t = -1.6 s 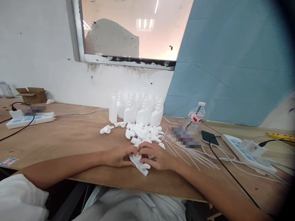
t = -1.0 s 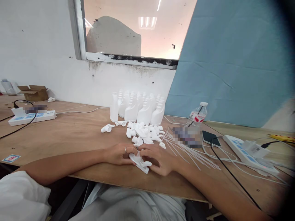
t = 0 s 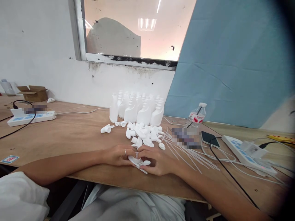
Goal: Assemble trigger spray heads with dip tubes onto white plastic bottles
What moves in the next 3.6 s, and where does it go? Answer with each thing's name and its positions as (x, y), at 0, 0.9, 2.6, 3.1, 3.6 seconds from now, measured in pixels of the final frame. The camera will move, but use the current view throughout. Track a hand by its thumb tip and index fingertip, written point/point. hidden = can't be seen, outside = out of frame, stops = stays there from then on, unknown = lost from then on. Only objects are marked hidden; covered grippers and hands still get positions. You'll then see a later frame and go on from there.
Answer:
thin white dip tube: hidden hidden (160, 139) (165, 129) (152, 127)
right hand: (142, 166)/(138, 161) (148, 152)/(142, 144) (146, 144)/(145, 148) (144, 147)/(141, 152) (139, 149)/(141, 153)

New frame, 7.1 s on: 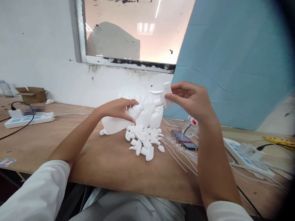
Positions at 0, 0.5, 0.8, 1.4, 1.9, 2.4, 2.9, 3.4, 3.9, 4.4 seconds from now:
white trigger spray head: (164, 96) (151, 106) (150, 108) (144, 109) stops
white plastic bottle: (118, 122) (139, 147) (140, 151) (137, 151) (134, 147) stops
left hand: (135, 122)/(137, 107) (155, 139)/(153, 122) (152, 144)/(151, 127) (147, 112)/(143, 107) (143, 109)/(136, 108) (140, 108)/(133, 108) stops
right hand: (166, 96)/(167, 92) (155, 106)/(150, 104) (152, 108)/(145, 107) (145, 111)/(146, 112) (150, 116)/(138, 119) (142, 118)/(139, 114) (143, 119)/(140, 113) (142, 120)/(139, 114) (141, 120)/(140, 113) (139, 120)/(137, 120)

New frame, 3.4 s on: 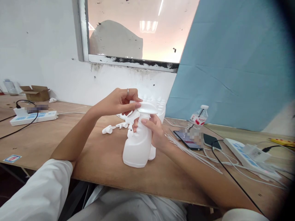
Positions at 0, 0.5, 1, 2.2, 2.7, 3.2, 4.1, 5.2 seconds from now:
white trigger spray head: (145, 109) (146, 109) (147, 109) (146, 104) (64, 87) (54, 87) stops
white trigger spray head: (108, 130) (108, 130) (108, 130) (108, 130) (108, 130) (108, 130) (111, 130) (148, 165)
white plastic bottle: (138, 145) (138, 145) (139, 146) (129, 137) (66, 108) (62, 109) stops
left hand: (143, 108)/(137, 108) (142, 107)/(136, 108) (143, 108)/(137, 108) (121, 140)/(122, 129) (67, 109)/(60, 108) (68, 113)/(56, 109) (111, 133)/(112, 129) (147, 170)/(147, 157)
right hand: (145, 119)/(142, 113) (144, 119)/(143, 112) (142, 119)/(140, 118) (146, 128)/(141, 113) (160, 132)/(161, 122) (157, 137)/(153, 131) (163, 148)/(160, 147) (145, 161)/(142, 155)

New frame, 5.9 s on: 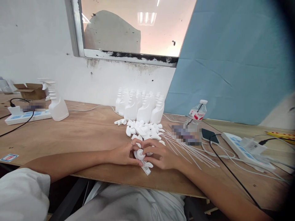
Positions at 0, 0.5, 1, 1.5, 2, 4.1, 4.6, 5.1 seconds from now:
thin white dip tube: hidden hidden hidden hidden (181, 141) (175, 126) (185, 141) (170, 127)
left hand: (143, 167)/(144, 148) (139, 163)/(140, 154) (139, 162)/(140, 159) (140, 163)/(141, 155) (140, 164)/(142, 158) unknown
right hand: (146, 159)/(143, 156) (145, 159)/(143, 157) (144, 158)/(142, 159) (159, 136)/(155, 136) (174, 137)/(175, 139) (149, 144)/(146, 149) (149, 153)/(148, 161) (149, 151)/(147, 158)

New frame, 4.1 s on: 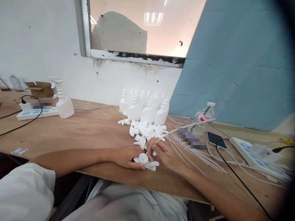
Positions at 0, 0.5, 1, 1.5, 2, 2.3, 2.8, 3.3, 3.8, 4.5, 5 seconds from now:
white trigger spray head: hidden (146, 162) (146, 162) (146, 162) (148, 163) (148, 145) (172, 101) (213, 73) (208, 75) (222, 72) (205, 79)
white plastic bottle: (123, 104) (123, 104) (123, 104) (123, 104) (123, 104) (123, 104) (129, 106) (128, 106) (130, 107) (129, 106) (128, 110)
thin white dip tube: (181, 128) (191, 144) (175, 129) (170, 127) (157, 124) (162, 116) (171, 102) (182, 84) (178, 88) (181, 86) (175, 98)
right hand: (153, 145)/(150, 150) (153, 154)/(151, 162) (153, 152)/(150, 159) (145, 153)/(146, 158) (144, 152)/(143, 156) (150, 150)/(148, 142) (168, 106)/(173, 92) (212, 74)/(226, 60) (209, 74)/(221, 62) (222, 71)/(237, 57) (210, 76)/(221, 63)

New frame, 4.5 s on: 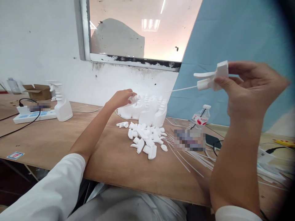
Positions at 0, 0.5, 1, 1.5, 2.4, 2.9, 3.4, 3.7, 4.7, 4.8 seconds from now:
white trigger spray head: (214, 77) (198, 84) (181, 91) (155, 104) (154, 108) stops
white plastic bottle: (127, 109) (126, 113) (135, 135) (146, 144) (147, 146) stops
thin white dip tube: (177, 90) (171, 101) (164, 108) hidden hidden hidden hidden hidden hidden hidden
left hand: (129, 102)/(135, 97) (137, 112)/(140, 107) (146, 126)/(147, 118) (150, 136)/(150, 122) (153, 110)/(147, 104) (153, 111)/(144, 104) stops
right hand: (214, 77)/(226, 64) (204, 81)/(212, 69) (185, 90)/(192, 75) (161, 102)/(158, 98) (156, 116)/(151, 101) (162, 132)/(143, 121) (160, 132)/(148, 123) (160, 131)/(142, 116) stops

